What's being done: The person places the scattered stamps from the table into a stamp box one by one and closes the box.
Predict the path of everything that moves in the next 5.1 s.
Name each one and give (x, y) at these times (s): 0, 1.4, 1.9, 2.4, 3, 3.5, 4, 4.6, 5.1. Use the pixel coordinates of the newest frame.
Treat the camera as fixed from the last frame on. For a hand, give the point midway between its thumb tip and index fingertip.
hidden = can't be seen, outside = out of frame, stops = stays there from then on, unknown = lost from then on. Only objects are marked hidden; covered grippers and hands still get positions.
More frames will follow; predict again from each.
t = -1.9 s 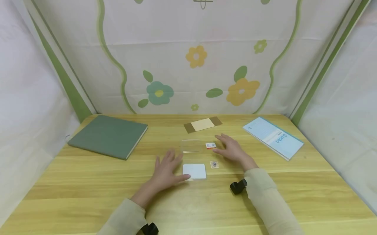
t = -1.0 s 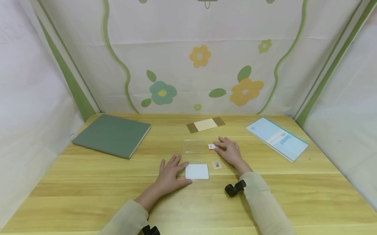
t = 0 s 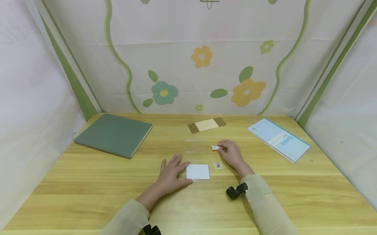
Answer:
white stamp with red stripe: (216, 148) (216, 150) (216, 150) (215, 150) (200, 158) (195, 169) stops
right hand: (218, 148) (216, 151) (217, 151) (217, 149) (202, 157) (195, 167) (194, 170) (207, 158) (219, 164)

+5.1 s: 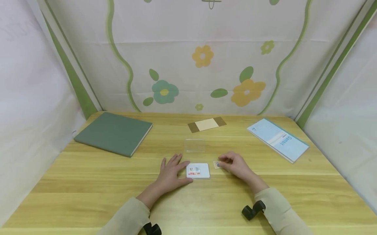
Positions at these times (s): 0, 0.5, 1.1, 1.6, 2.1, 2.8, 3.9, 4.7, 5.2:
small beige stamp: (217, 164) (218, 164) (218, 164) (210, 166) (205, 170) stops
right hand: (219, 163) (219, 165) (218, 163) (209, 164) (204, 168) (205, 169) (204, 145) (202, 145) (203, 142)

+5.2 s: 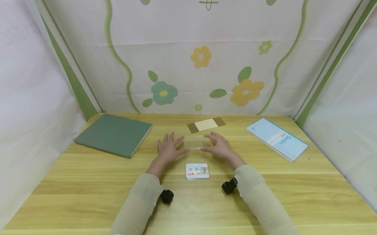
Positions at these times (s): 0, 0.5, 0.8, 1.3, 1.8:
clear plastic box lid: (194, 143) (196, 146) (195, 155) (197, 166) (197, 170)
left hand: (186, 143) (187, 146) (186, 155) (187, 167) (188, 172)
right hand: (202, 142) (205, 147) (205, 155) (205, 167) (205, 172)

